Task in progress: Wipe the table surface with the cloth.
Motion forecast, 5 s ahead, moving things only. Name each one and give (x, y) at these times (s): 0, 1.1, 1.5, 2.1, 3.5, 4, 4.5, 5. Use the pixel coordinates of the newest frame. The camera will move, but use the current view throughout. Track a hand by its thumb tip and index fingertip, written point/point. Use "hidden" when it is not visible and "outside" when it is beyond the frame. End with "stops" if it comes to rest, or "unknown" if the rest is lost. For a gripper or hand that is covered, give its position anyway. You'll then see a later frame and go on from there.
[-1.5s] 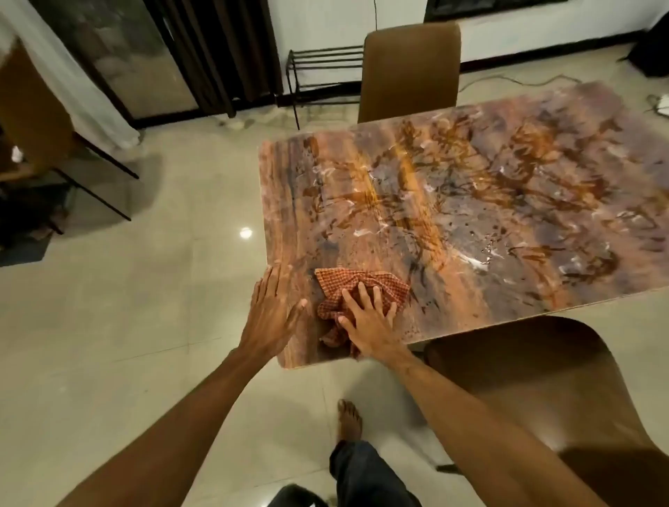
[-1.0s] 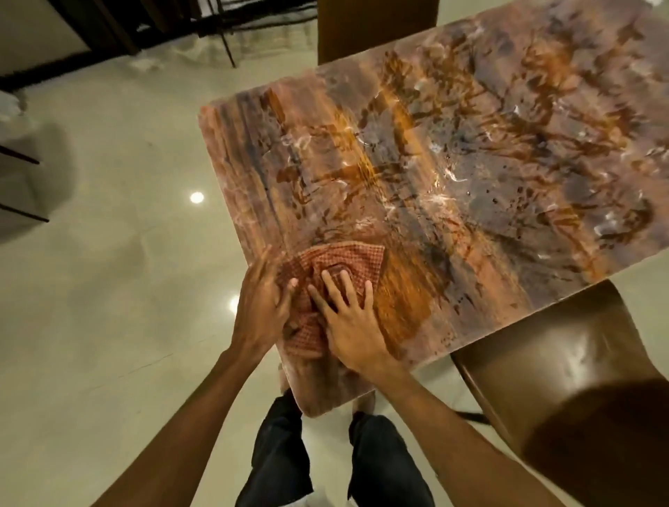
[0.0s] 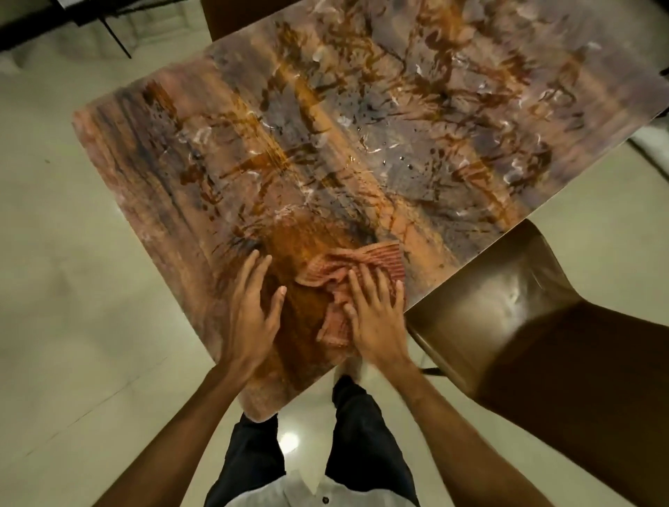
red checkered cloth: (353, 283) (284, 184) (288, 254) (273, 316) (149, 91) (254, 112) (278, 29) (236, 34)
left hand: (282, 284)/(269, 257) (180, 212)/(169, 189) (138, 221)/(136, 194) (155, 266)/(162, 231) (54, 48)/(69, 37) (123, 47)/(136, 33) (187, 2)/outside outside
right hand: (348, 301)/(355, 272) (247, 203)/(272, 184) (260, 268)/(291, 251) (231, 317)/(263, 298) (132, 109)/(153, 88) (222, 112)/(257, 107) (249, 29)/(276, 19) (199, 39)/(227, 30)

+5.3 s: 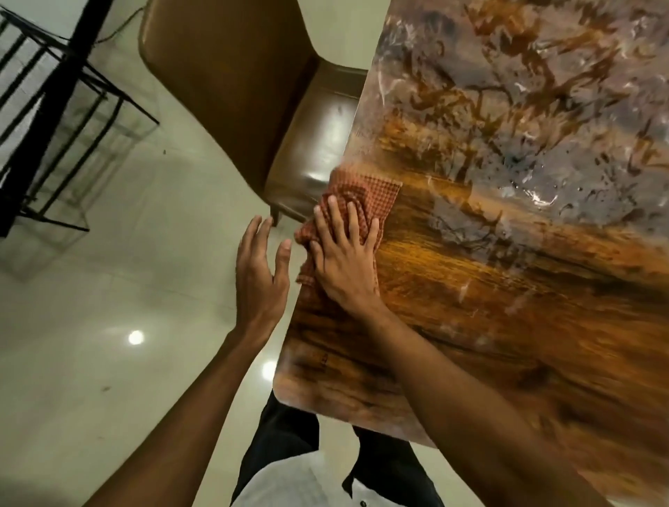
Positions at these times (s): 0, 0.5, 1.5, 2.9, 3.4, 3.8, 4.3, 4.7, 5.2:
red checkered cloth: (349, 220) (324, 340) (468, 394) (602, 306) (491, 286) (506, 238) (461, 258) (444, 232) (421, 180)
left hand: (287, 240)/(271, 219) (306, 366)/(282, 334) (419, 414)/(398, 373) (570, 357)/(536, 326) (528, 341)/(487, 322) (541, 295)/(498, 286) (495, 290)/(452, 287) (470, 291)/(429, 287) (452, 228)/(412, 230)
right hand: (316, 242)/(324, 208) (301, 398)/(290, 353) (431, 431)/(445, 392) (579, 331)/(583, 295) (491, 329)/(471, 300) (509, 279)/(483, 251) (475, 288)/(444, 269) (451, 268)/(419, 246) (432, 195)/(402, 176)

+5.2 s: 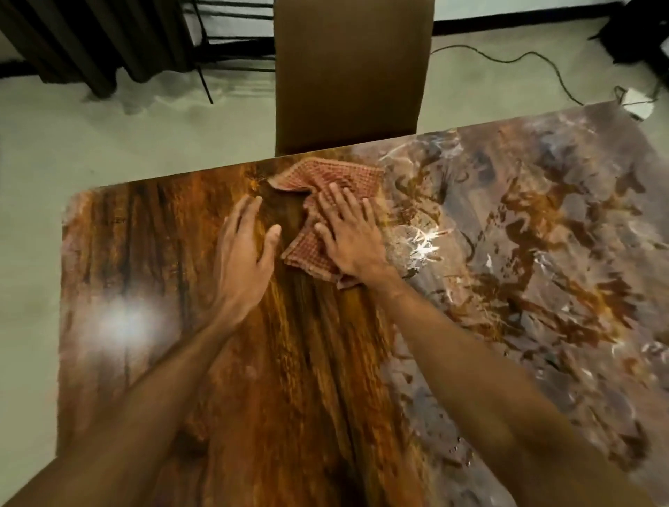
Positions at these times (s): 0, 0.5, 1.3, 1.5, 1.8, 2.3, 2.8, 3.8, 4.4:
red checkered cloth: (330, 210) (410, 167) (443, 323) (381, 372) (363, 433) (271, 505) outside (307, 378) (159, 372)
left hand: (275, 224)/(257, 197) (321, 201)/(304, 175) (346, 331)/(324, 295) (345, 367)/(326, 326) (266, 471)/(248, 414) outside outside outside/(131, 462) outside/(12, 445)
right hand: (321, 224)/(324, 195) (395, 172)/(404, 150) (420, 345)/(428, 309) (359, 413)/(358, 368) (314, 491)/(323, 430) outside outside (272, 408)/(286, 361) (148, 415)/(155, 365)

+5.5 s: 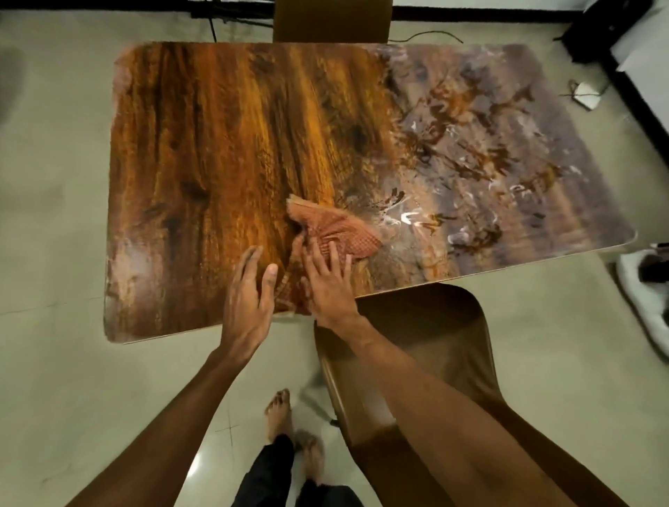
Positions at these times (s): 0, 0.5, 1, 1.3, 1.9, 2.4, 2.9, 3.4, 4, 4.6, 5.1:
red checkered cloth: (326, 243) (403, 243) (442, 241) (449, 225) (419, 210) (384, 229) (414, 230) (473, 168) (501, 238) (535, 221) (510, 186)
left hand: (270, 267)/(261, 248) (383, 271)/(357, 249) (442, 263)/(411, 247) (416, 273)/(385, 258) (437, 238)/(403, 236) (431, 248)/(395, 253) (452, 265)/(417, 270) (519, 214)/(489, 224) (557, 256)/(533, 273) (600, 259)/(573, 275) (591, 223)/(572, 243)
right hand: (305, 277)/(309, 247) (389, 279)/(384, 249) (430, 279)/(424, 245) (439, 250)/(436, 222) (432, 227)/(413, 209) (408, 243)/(382, 237) (429, 236)/(405, 227) (486, 175)/(464, 163) (526, 247)/(504, 253) (554, 215)/(521, 216) (530, 193)/(503, 193)

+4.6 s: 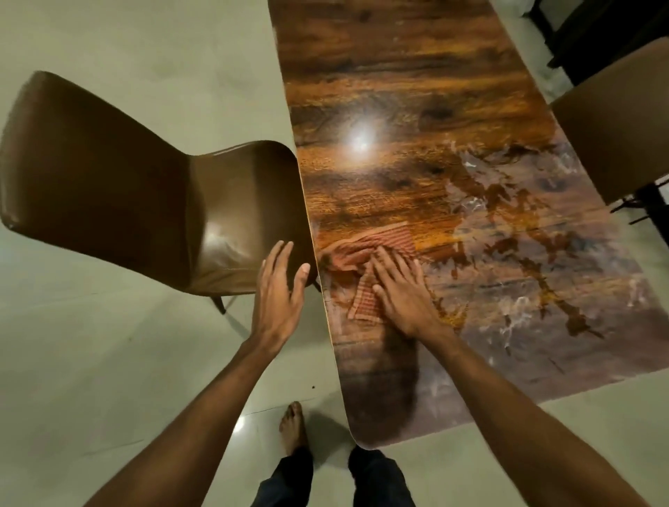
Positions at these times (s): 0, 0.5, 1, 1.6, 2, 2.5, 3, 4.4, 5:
red checkered cloth: (368, 263) (414, 252) (333, 224) (357, 377) (383, 390) (440, 366) (431, 308) (553, 340) (622, 308)
left hand: (305, 264)/(290, 241) (355, 279)/(331, 260) (328, 309)/(302, 295) (317, 381)/(288, 361) (338, 420)/(307, 391) (416, 396)/(385, 370) (407, 404)/(374, 383) (546, 362)/(508, 339) (604, 335)/(567, 312)
right hand: (377, 283)/(375, 257) (408, 275)/(406, 253) (326, 248)/(315, 228) (347, 427)/(330, 388) (383, 435)/(373, 394) (441, 400)/(430, 364) (418, 338)/(408, 310) (549, 377)/(531, 343) (625, 335)/(625, 304)

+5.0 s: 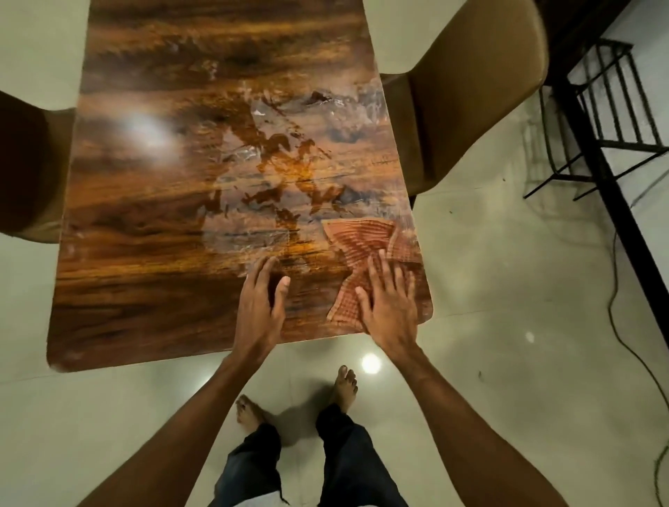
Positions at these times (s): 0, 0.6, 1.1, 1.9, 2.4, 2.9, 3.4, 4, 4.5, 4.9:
red checkered cloth: (365, 261) (359, 287) (251, 246) (290, 165) (227, 147) (278, 205) (310, 284) (380, 260) (376, 230) (332, 201)
left hand: (285, 279)/(272, 257) (196, 281)/(189, 260) (137, 265)/(137, 243) (186, 216)/(177, 204) (184, 215)/(167, 211) (199, 273)/(181, 265) (245, 321)/(229, 303) (335, 267)/(308, 258) (361, 223)/(332, 219) (333, 199)/(306, 197)
right hand: (359, 288)/(374, 258) (324, 311)/(345, 290) (220, 268)/(241, 241) (275, 180)/(285, 157) (225, 178)/(218, 159) (273, 238)/(272, 216) (319, 322)/(302, 294) (397, 275)/(379, 254) (392, 246)/(371, 228) (346, 221)/(326, 205)

